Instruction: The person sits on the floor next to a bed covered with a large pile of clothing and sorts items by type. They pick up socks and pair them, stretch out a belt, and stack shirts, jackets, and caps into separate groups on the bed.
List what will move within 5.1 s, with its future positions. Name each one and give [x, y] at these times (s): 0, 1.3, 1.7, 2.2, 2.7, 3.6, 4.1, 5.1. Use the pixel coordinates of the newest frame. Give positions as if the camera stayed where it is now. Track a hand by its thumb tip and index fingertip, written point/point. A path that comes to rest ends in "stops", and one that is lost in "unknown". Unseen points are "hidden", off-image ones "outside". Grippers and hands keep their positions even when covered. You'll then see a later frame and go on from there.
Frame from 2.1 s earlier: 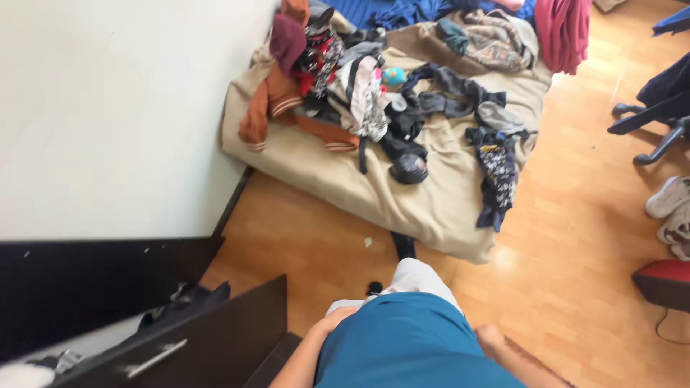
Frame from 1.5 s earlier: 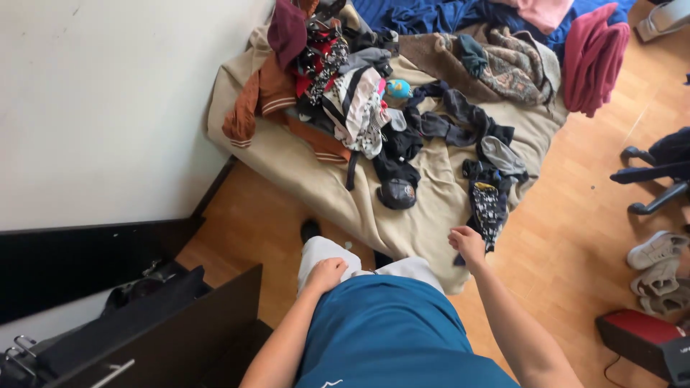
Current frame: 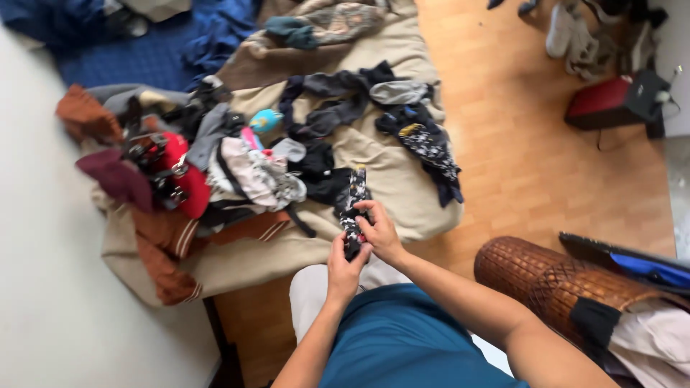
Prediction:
black and white patterned sock: [354, 212] [374, 216] [366, 209] [333, 222] [360, 201] [354, 218] [373, 227] [397, 229]
black and white patterned sock: [429, 149] [427, 148] [425, 154] [454, 141] [384, 185] [371, 215] [380, 226] [401, 227]
left hand: [368, 249]/[351, 229] [383, 225]/[381, 228] [364, 224]/[364, 215] [351, 218]/[348, 213] [377, 217]/[378, 214] [368, 222]/[371, 219] [344, 218]/[347, 214] [376, 205]/[377, 205]
right hand: [361, 218]/[361, 206] [448, 174]/[452, 173] [449, 170]/[449, 172] [444, 169]/[450, 152] [405, 190]/[402, 185] [378, 212]/[370, 209] [395, 220]/[366, 230] [400, 212]/[395, 205]

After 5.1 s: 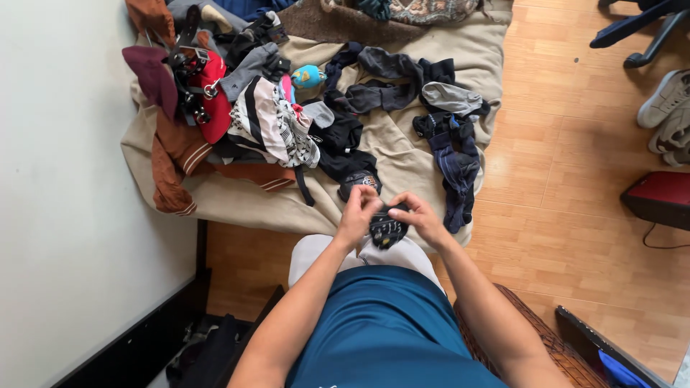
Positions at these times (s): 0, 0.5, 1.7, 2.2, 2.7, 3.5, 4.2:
black and white patterned sock: [386, 227] hidden [426, 194] stops
black and white patterned sock: [389, 227] hidden [426, 194] stops
dark gray sock: [388, 64] [388, 64] [344, 202] [341, 198] [355, 138] [305, 175] [346, 184]
dark gray sock: [377, 97] [377, 97] [377, 97] [388, 85] [377, 168] [317, 182] [353, 204]
left hand: [374, 196]/[375, 196] [341, 227]/[339, 219] [331, 199]/[332, 195] [333, 198]/[333, 198] [384, 220]/[369, 165] [358, 213]/[349, 217] [349, 203]/[334, 188]
right hand: [394, 212]/[393, 204] [405, 171]/[409, 163] [379, 92]/[383, 97] [398, 93]/[408, 74] [386, 163]/[389, 112] [348, 215]/[349, 182] [362, 205]/[361, 190]

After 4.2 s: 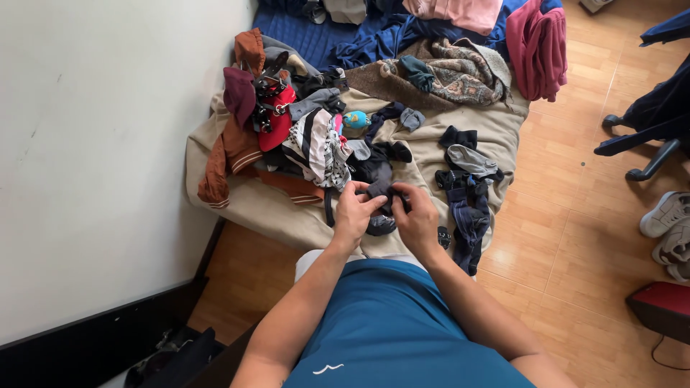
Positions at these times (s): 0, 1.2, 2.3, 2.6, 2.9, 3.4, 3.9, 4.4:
dark gray sock: [377, 195] [380, 193] [383, 225] [390, 243] [421, 229] [420, 205] stops
dark gray sock: [388, 197] [384, 204] [387, 226] [392, 243] [421, 229] [420, 205] stops
light gray sock: [412, 119] [412, 119] [412, 119] [412, 119] [412, 119] [412, 119] [412, 119] [317, 164]
left hand: [384, 197]/[373, 185] [360, 183]/[362, 188] [365, 184]/[367, 190] [388, 202]/[387, 206] [384, 208]/[384, 196] [358, 214]/[358, 211] [347, 206]/[348, 206] [312, 144]/[299, 140]
right hand: [395, 198]/[398, 185] [405, 195]/[377, 196] [401, 206]/[394, 208] [397, 217]/[394, 217] [426, 216]/[431, 217] [430, 182]/[433, 180] [399, 134]/[412, 122] [322, 136]/[320, 131]

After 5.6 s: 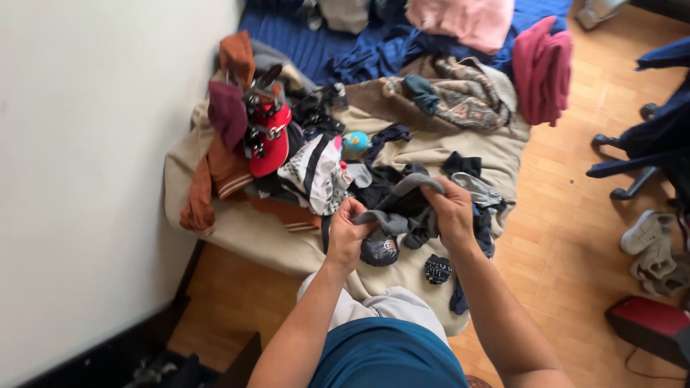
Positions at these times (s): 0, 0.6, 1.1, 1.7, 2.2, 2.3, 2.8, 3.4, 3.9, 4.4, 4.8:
light gray sock: [415, 189] [437, 208] [443, 212] [545, 171] [438, 230] [448, 209] [380, 221] [403, 283] [406, 302] [420, 290] [421, 254]
light gray sock: [379, 220] [366, 203] [364, 230] [359, 233] [370, 217] [364, 209] [368, 208] [396, 279] [403, 301] [419, 290] [421, 254]
left hand: [373, 217]/[363, 211] [351, 212]/[355, 199] [352, 228]/[357, 214] [351, 241]/[352, 230] [361, 230]/[360, 220] [358, 227]/[355, 219] [369, 238]/[372, 229] [386, 261]/[400, 260] [412, 272]/[419, 279] [421, 276]/[415, 262] [396, 293]/[394, 284]
right hand: [425, 188]/[418, 185] [458, 246]/[454, 213] [468, 225]/[470, 213] [463, 242]/[467, 237] [455, 221]/[463, 217] [455, 217]/[464, 214] [395, 246]/[397, 235] [430, 292]/[411, 278] [438, 302]/[424, 302] [425, 283]/[435, 272] [418, 255]/[436, 245]

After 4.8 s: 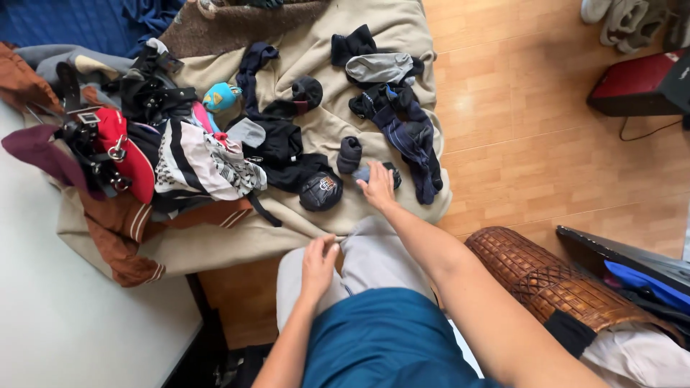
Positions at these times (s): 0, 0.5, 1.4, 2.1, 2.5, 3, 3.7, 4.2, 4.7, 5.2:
black ankle sock: hidden hidden [342, 221] [377, 250] [412, 254] [420, 189] [400, 198] stops
navy sock: [424, 167] [419, 168] [372, 184] [389, 182] [466, 181] [463, 206] [172, 238] [213, 240] [223, 246] [224, 251]
navy sock: [253, 67] [253, 67] [253, 67] [253, 67] [253, 67] [253, 67] [253, 67] [253, 67] [239, 182] [303, 203]
left hand: [336, 246]/[332, 237] [347, 242]/[346, 236] [316, 206]/[321, 196] [377, 244]/[375, 232] [409, 258]/[415, 251] [414, 197]/[413, 182] [164, 254]/[151, 247] [226, 255]/[228, 247] [229, 234]/[256, 222] [174, 227]/[188, 209]
right hand: [356, 180]/[368, 159] [424, 168]/[430, 169] [368, 249]/[364, 235] [392, 171]/[401, 170] [488, 181]/[489, 170] [478, 205]/[465, 184] [326, 174]/[325, 170] [250, 117]/[260, 112] [255, 194]/[248, 178] [372, 205]/[368, 191]

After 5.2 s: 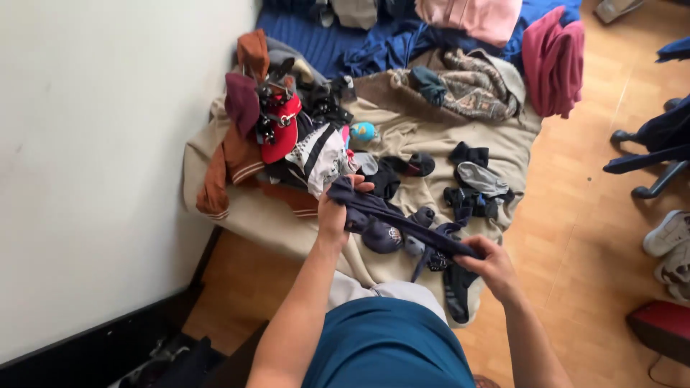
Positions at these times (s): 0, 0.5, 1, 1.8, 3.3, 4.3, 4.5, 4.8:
navy sock: [356, 213] [352, 205] [385, 207] [390, 229] [374, 224] [376, 258] stops
navy sock: [408, 224] [504, 209] [478, 221] [435, 240] [379, 223] [377, 257] stops
left hand: [350, 176]/[360, 172] [339, 188]/[335, 169] [363, 201]/[350, 174] [393, 248]/[381, 216] [366, 220]/[373, 220] [352, 227]/[360, 231] [354, 224]/[358, 231] [347, 223]/[354, 229]
right hand: [458, 256]/[461, 245] [549, 214]/[554, 212] [370, 249]/[369, 214] [394, 211]/[386, 218] [379, 227]/[383, 220] [397, 243]/[387, 236] [404, 239]/[399, 246] [392, 240]/[390, 246]

